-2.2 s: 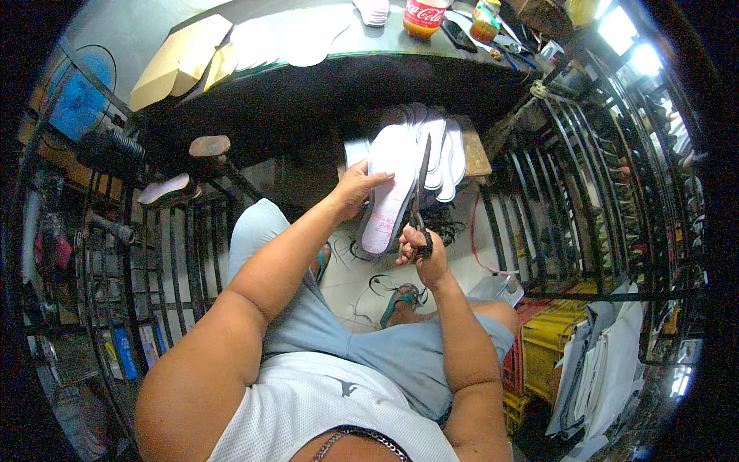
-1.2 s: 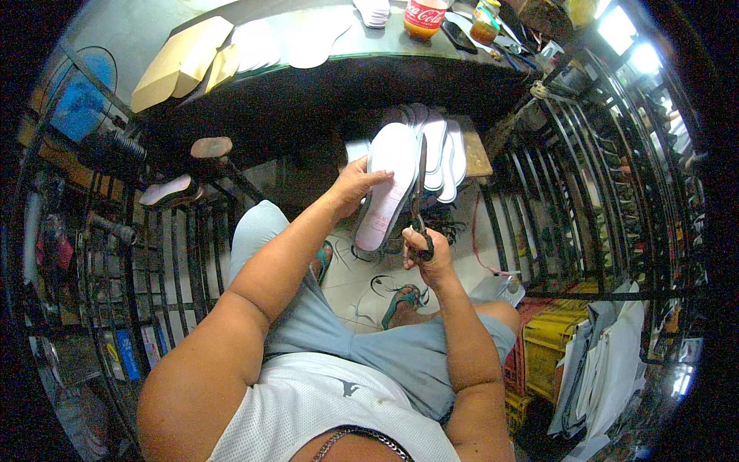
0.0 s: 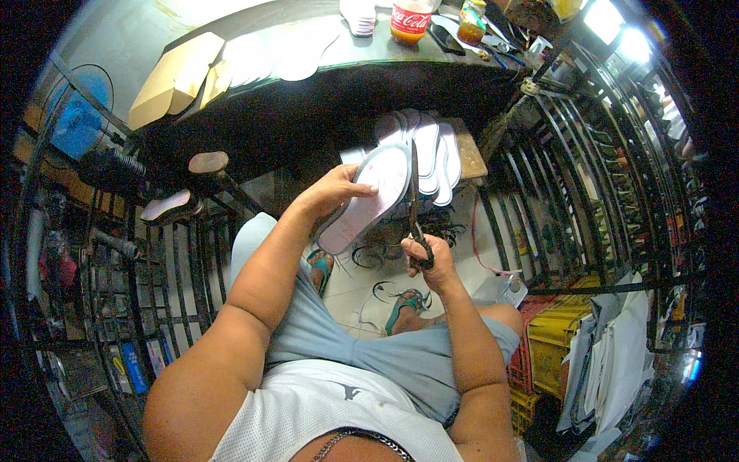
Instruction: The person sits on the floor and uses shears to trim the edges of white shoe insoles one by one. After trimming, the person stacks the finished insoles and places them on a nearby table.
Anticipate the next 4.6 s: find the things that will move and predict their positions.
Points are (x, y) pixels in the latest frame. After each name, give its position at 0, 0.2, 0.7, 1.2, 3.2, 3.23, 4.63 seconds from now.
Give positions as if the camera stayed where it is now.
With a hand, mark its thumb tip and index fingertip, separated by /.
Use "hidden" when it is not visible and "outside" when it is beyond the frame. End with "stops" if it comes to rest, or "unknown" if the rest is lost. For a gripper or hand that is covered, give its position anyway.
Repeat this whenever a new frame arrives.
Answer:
large metal shears: (415, 213) (412, 213) (416, 212) (415, 214) (380, 273) (379, 274) (362, 281)
white insole with grey edge: (366, 200) (362, 202) (362, 204) (352, 205) (288, 218) stops
left hand: (376, 192)/(378, 181) (372, 196)/(378, 185) (370, 198)/(377, 186) (359, 204)/(369, 192) (319, 237)/(320, 230) (317, 237)/(319, 230) (305, 253)/(308, 239)
right hand: (404, 240)/(410, 250) (403, 241)/(408, 250) (406, 241)/(411, 249) (407, 248)/(413, 254) (380, 309)/(392, 316) (380, 311)/(392, 317) (365, 317)/(381, 321)

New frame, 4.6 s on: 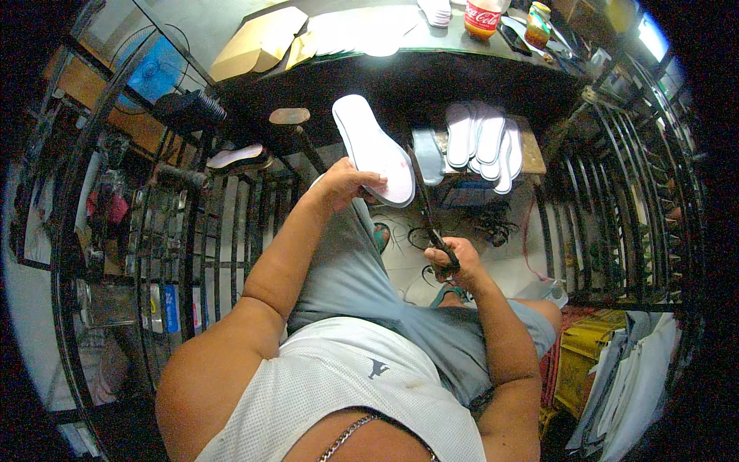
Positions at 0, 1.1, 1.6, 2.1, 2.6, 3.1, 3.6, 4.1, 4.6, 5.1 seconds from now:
large metal shears: (427, 217) (426, 221) (426, 218) (450, 207) (457, 206) (445, 196) (435, 187) (443, 189) (444, 181) (440, 181)
white insole with grey edge: (373, 151) (392, 171) (394, 169) (408, 163) (420, 173) (410, 169) (401, 163) (411, 166) stops
left hand: (384, 180)/(386, 173) (386, 206)/(392, 194) (389, 207)/(396, 196) (410, 173)/(410, 161) (423, 191)/(425, 177) (420, 183)/(420, 170) (413, 170)/(413, 160) (410, 160)/(417, 157) (424, 174)/(432, 169) (422, 170)/(429, 170)
right hand: (426, 250)/(437, 260) (427, 251)/(432, 261) (422, 254)/(434, 261) (446, 245)/(465, 237) (450, 239)/(474, 234) (439, 230)/(461, 231) (431, 220)/(446, 224) (435, 228)/(456, 225) (431, 214)/(452, 207) (432, 211)/(449, 213)

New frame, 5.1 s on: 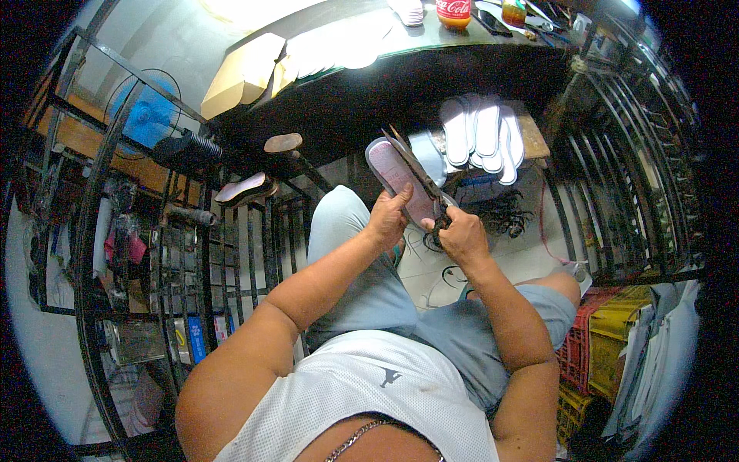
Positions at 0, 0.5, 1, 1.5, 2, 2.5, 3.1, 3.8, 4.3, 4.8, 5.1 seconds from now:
large metal shears: (430, 189) (445, 189) (459, 184) (453, 186) (454, 192) (498, 164) (465, 156) (440, 166) (444, 168) (444, 168) (435, 174)
white insole with grey edge: (401, 181) (414, 191) (430, 197) (410, 193) (378, 180) (452, 154) (411, 118) (418, 116) (424, 118) (421, 114) (411, 119)
left hand: (409, 183)/(418, 179) (418, 178)/(411, 161) (439, 190)/(432, 171) (420, 184)/(416, 167) (391, 176)/(399, 155) (437, 132)/(437, 126) (412, 128)/(412, 124) (427, 136)/(423, 126) (430, 140)/(426, 130) (429, 139)/(425, 128) (404, 114)/(405, 110)
right hand: (425, 222)/(444, 220) (442, 215)/(447, 231) (456, 206)/(455, 222) (447, 213)/(455, 225) (451, 225)/(457, 231) (476, 198)/(484, 193) (460, 174)/(452, 187) (435, 186)/(433, 200) (435, 188)/(439, 202) (432, 194)/(440, 204) (429, 202)/(438, 211)

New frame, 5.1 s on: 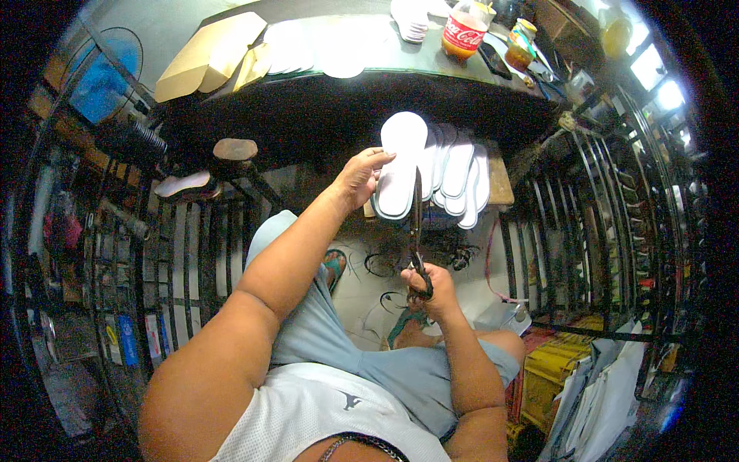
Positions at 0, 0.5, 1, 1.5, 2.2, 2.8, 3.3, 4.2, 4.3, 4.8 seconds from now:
large metal shears: (416, 237) (434, 236) (440, 235) (454, 232) (457, 229) (466, 230) (462, 230) (466, 230) stops
white insole with grey edge: (400, 164) (418, 182) (422, 184) (434, 200) (438, 200) (448, 213) (445, 209) (448, 211) stops
left hand: (395, 158)/(394, 149) (417, 186)/(412, 164) (423, 188)/(416, 166) (433, 206)/(428, 185) (440, 205)/(434, 187) (449, 221)/(445, 200) (445, 218)/(442, 196) (449, 220)/(445, 200) stops
right hand: (404, 270)/(410, 278) (430, 259)/(418, 276) (429, 257)/(428, 274) (443, 252)/(432, 267) (444, 250)/(438, 263) (464, 248)/(447, 260) (460, 250)/(442, 259) (465, 250)/(444, 260) (466, 252)/(444, 261) (461, 247)/(448, 257)

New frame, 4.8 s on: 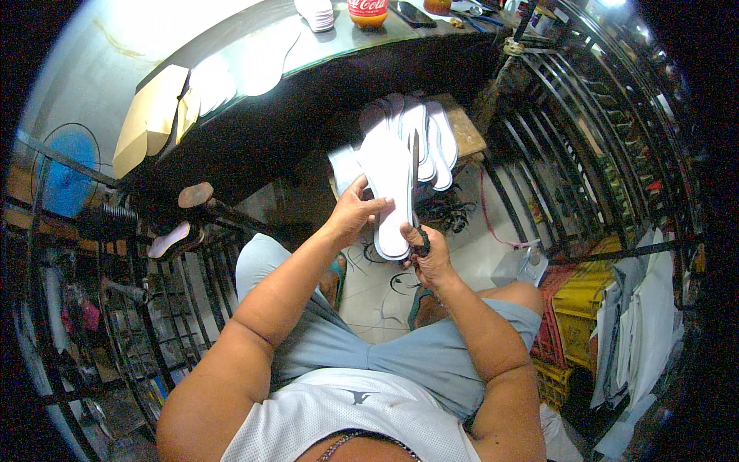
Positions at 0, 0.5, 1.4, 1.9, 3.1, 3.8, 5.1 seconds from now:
large metal shears: (413, 201) (508, 189) (502, 205) (481, 204) (385, 203) (393, 201) (411, 199)
white insole with grey edge: (390, 193) (372, 163) (379, 142) stops
white insole with grey edge: (343, 164) (352, 167) (370, 174) (377, 203) (350, 186) (367, 190) (370, 198)
left hand: (391, 201)/(385, 180) (391, 169)/(383, 149) (383, 201)/(389, 186) (379, 196)/(379, 182) (342, 167)/(342, 156) (362, 169)/(360, 160) (375, 182)/(376, 167)
right hand: (407, 225)/(403, 237) (498, 193)/(483, 208) (494, 206)/(480, 221) (467, 210)/(459, 226) (385, 227)/(377, 242) (387, 225)/(388, 239) (402, 226)/(407, 238)

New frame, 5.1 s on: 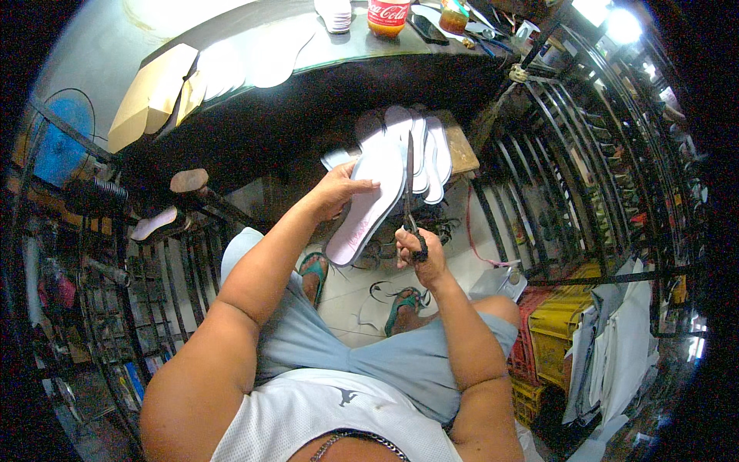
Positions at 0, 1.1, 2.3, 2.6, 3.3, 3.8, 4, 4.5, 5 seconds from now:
large metal shears: (410, 206) (401, 205) (331, 305) (331, 327) (362, 301) (362, 291) (373, 290) (403, 248) (392, 238)
white insole with grey edge: (368, 201) (342, 205) (233, 300) (237, 283) (256, 252) (270, 214) (291, 197) (350, 167) (343, 156)
left hand: (377, 186)/(379, 171) (356, 198)/(368, 179) (287, 336)/(301, 323) (261, 286)/(272, 274) (300, 271)/(305, 261) (293, 243)/(298, 235) (306, 228)/(311, 218) (361, 200)/(362, 194) (344, 188)/(344, 184)
right hand: (399, 230)/(402, 243) (394, 236)/(396, 244) (339, 338)/(355, 340) (333, 359)/(345, 361) (357, 335)/(365, 337) (358, 332)/(370, 335) (368, 329)/(378, 332) (400, 279)/(401, 289) (386, 271)/(389, 276)

